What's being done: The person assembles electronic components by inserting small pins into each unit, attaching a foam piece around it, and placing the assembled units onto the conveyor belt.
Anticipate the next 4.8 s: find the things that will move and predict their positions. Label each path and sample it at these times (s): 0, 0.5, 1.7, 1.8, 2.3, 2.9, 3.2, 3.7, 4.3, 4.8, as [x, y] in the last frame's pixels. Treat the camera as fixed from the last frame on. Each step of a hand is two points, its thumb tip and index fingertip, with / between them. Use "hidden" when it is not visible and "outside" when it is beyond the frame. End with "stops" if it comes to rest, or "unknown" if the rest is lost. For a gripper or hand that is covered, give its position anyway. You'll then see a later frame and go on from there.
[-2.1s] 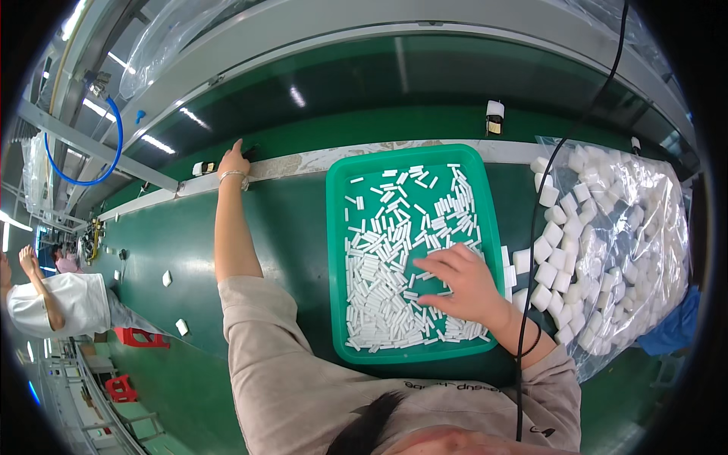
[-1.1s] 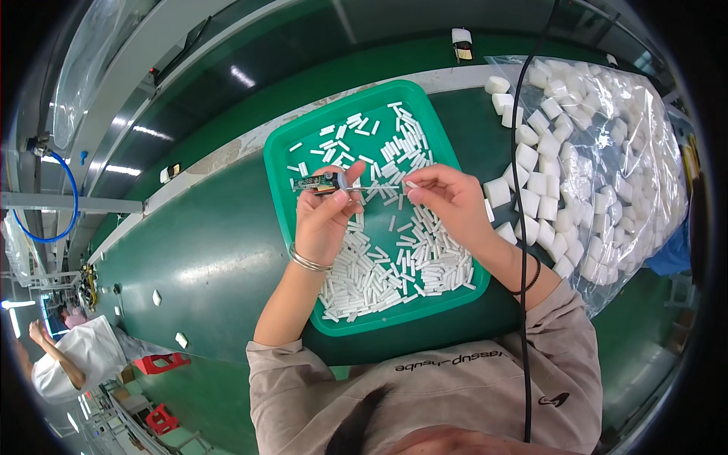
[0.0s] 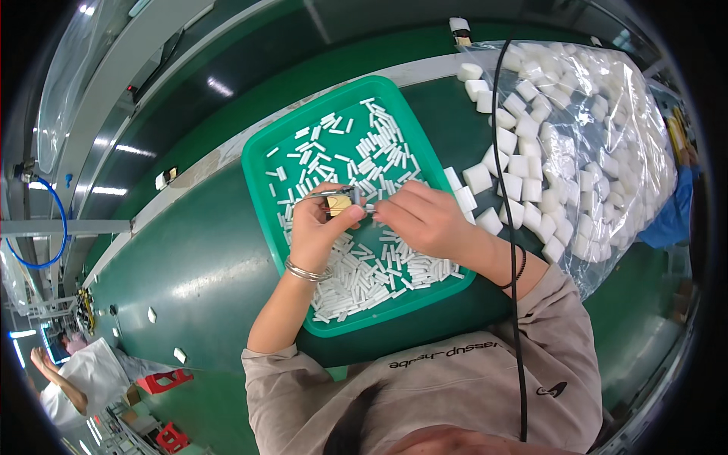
circuit board unit with battery: [342, 200] [331, 201] [328, 201] [328, 203] [329, 204] [347, 203] [349, 203] [380, 189] [383, 189] [359, 196]
white foam piece: [478, 179] [473, 179] [367, 190] [368, 194] [367, 192] [372, 197] [375, 195] [403, 166] [414, 170] [384, 176]
small white tubular pin: [371, 208] [373, 192] hidden hidden hidden hidden hidden hidden hidden hidden
left hand: [362, 205]/[351, 185] [347, 202]/[340, 176] [357, 207]/[335, 184] [359, 212]/[337, 191] [367, 212]/[349, 188] [352, 209]/[344, 192] [346, 202]/[342, 189] [344, 197]/[343, 191] [338, 195]/[337, 185] [353, 196]/[349, 193]
right hand: [386, 213]/[389, 206] [484, 176]/[469, 157] [379, 206]/[385, 166] [377, 211]/[387, 174] [379, 203]/[392, 180] [376, 209]/[391, 198] [374, 208]/[394, 202] [400, 164]/[409, 153] [400, 169]/[397, 150] [418, 158]/[405, 136]

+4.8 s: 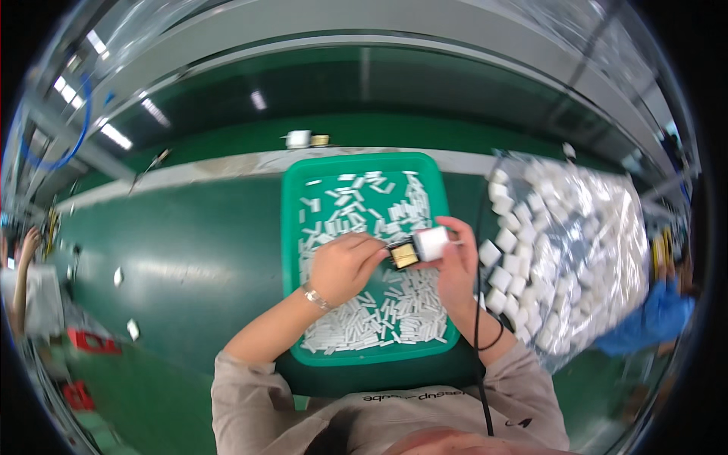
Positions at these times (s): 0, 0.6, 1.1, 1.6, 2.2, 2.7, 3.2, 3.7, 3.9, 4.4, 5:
circuit board unit with battery: [403, 253] [191, 154] [179, 149] stops
circuit board unit with battery: [160, 157] [160, 157] [188, 140] [255, 104] [382, 231] [386, 234] [387, 234] [388, 255] [391, 256] [408, 254] [417, 260]
white foam piece: [431, 243] [194, 140] [173, 151] stops
white foam piece: [488, 253] [488, 253] [488, 253] [488, 253] [488, 253] [488, 253] [488, 253] [488, 253] [488, 253] [488, 253] [489, 236]
small white tubular pin: hidden hidden hidden hidden [375, 281] [395, 251] [396, 253] [394, 254] [398, 254] [398, 258] [394, 244]
left hand: [382, 249]/[379, 245] [185, 158]/[195, 162] [189, 145]/[173, 137] [268, 113]/[265, 112] [358, 218]/[356, 208] [352, 225]/[353, 211] [360, 230]/[355, 214] [381, 260]/[378, 239] [390, 264]/[385, 240] [388, 250]/[383, 236] [374, 234]/[371, 211]
right hand: [449, 237]/[441, 215] [435, 238]/[432, 233] [417, 255]/[416, 246] [387, 300]/[385, 288] [385, 286]/[383, 275] [410, 252]/[406, 237] [410, 253]/[411, 229] [407, 253]/[406, 242] [410, 253]/[410, 246] [409, 267]/[415, 259] [491, 241]/[497, 224]

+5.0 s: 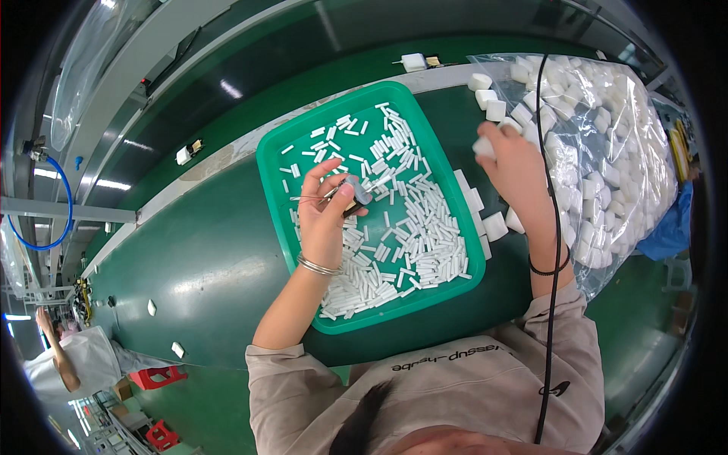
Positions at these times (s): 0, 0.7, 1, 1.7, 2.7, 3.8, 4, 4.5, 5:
circuit board unit with battery: [351, 193] [336, 189] [344, 187] [358, 195] [367, 184] [168, 179] [150, 196] [157, 215] [144, 196]
white foam piece: [485, 148] [387, 187] [395, 188] [395, 195] [401, 174] [166, 166] [154, 185] [146, 212] [147, 186]
left hand: [349, 181]/[342, 157] [362, 197]/[348, 176] [360, 198]/[344, 179] [377, 210]/[363, 187] [370, 192]/[362, 166] [171, 183]/[180, 183] [155, 187]/[150, 195] [169, 190]/[157, 212] [174, 191]/[162, 195]
right hand: [489, 153]/[489, 132] [394, 195]/[393, 164] [396, 199]/[403, 165] [396, 217]/[412, 176] [415, 175]/[427, 158] [426, 166]/[414, 148] [412, 180]/[404, 163] [386, 223]/[388, 217] [387, 227]/[388, 221]

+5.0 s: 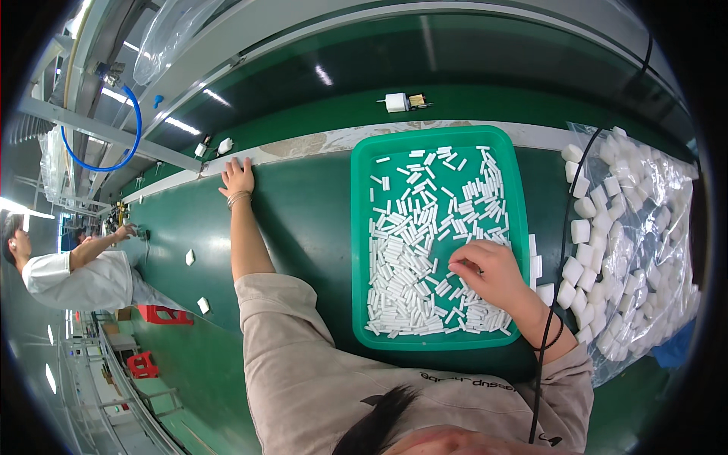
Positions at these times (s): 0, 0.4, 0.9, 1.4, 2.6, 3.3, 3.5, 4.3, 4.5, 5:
circuit board unit with battery: [220, 152] [220, 152] [228, 150] [263, 118] [297, 117] stops
circuit board unit with white foam: [201, 148] [201, 148] [201, 148] [201, 148] [201, 148] [201, 148] [201, 148] [201, 148] [201, 148] [259, 122]
white foam piece: [225, 144] [225, 144] [235, 141] [274, 107] [307, 106] stops
right hand: [456, 265]/[459, 260] [454, 271]/[456, 264] [453, 273]/[456, 268] [451, 270]/[454, 267] [452, 290]/[452, 280] [454, 290]/[457, 280] [454, 288]/[457, 279] [451, 282]/[456, 276] stops

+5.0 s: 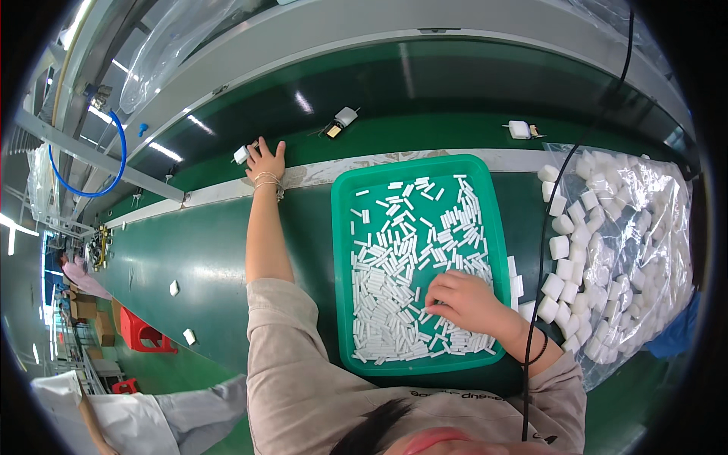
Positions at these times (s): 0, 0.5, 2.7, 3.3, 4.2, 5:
circuit board unit with white foam: [243, 154] [243, 151] hidden hidden hidden [320, 143]
circuit board unit with battery: [136, 196] [136, 196] [136, 196] [136, 196] [136, 196] [220, 152]

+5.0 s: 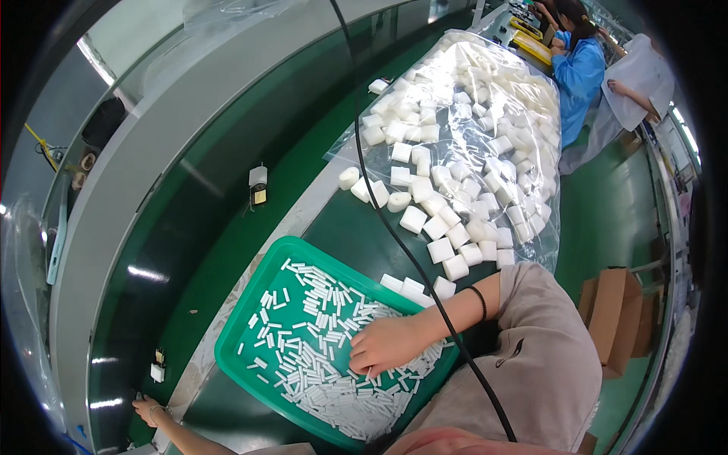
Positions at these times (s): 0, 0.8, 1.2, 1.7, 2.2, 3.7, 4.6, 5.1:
circuit board unit with battery: [140, 398] [125, 402] [291, 415] [296, 404] [319, 401] [310, 401] [308, 396] [318, 391]
white foam piece: [413, 220] [413, 220] [413, 220] [413, 220] [413, 220] [350, 316] [336, 349] [340, 347]
small white tubular pin: hidden hidden [336, 342] [343, 341] [345, 337] [318, 351] [304, 355] [333, 353]
left hand: [144, 392]/[135, 394] [130, 389]/[130, 390] [309, 379]/[278, 370] [312, 370]/[285, 362] [341, 367]/[313, 363] [315, 372]/[294, 360] [318, 375]/[295, 367] [326, 369]/[309, 359]
right hand: [376, 376]/[372, 365] [364, 369]/[353, 367] [343, 340]/[333, 337] [348, 335]/[339, 333] [348, 334]/[340, 330] [364, 312]/[338, 297] [345, 354]/[339, 347] [350, 348]/[348, 342]

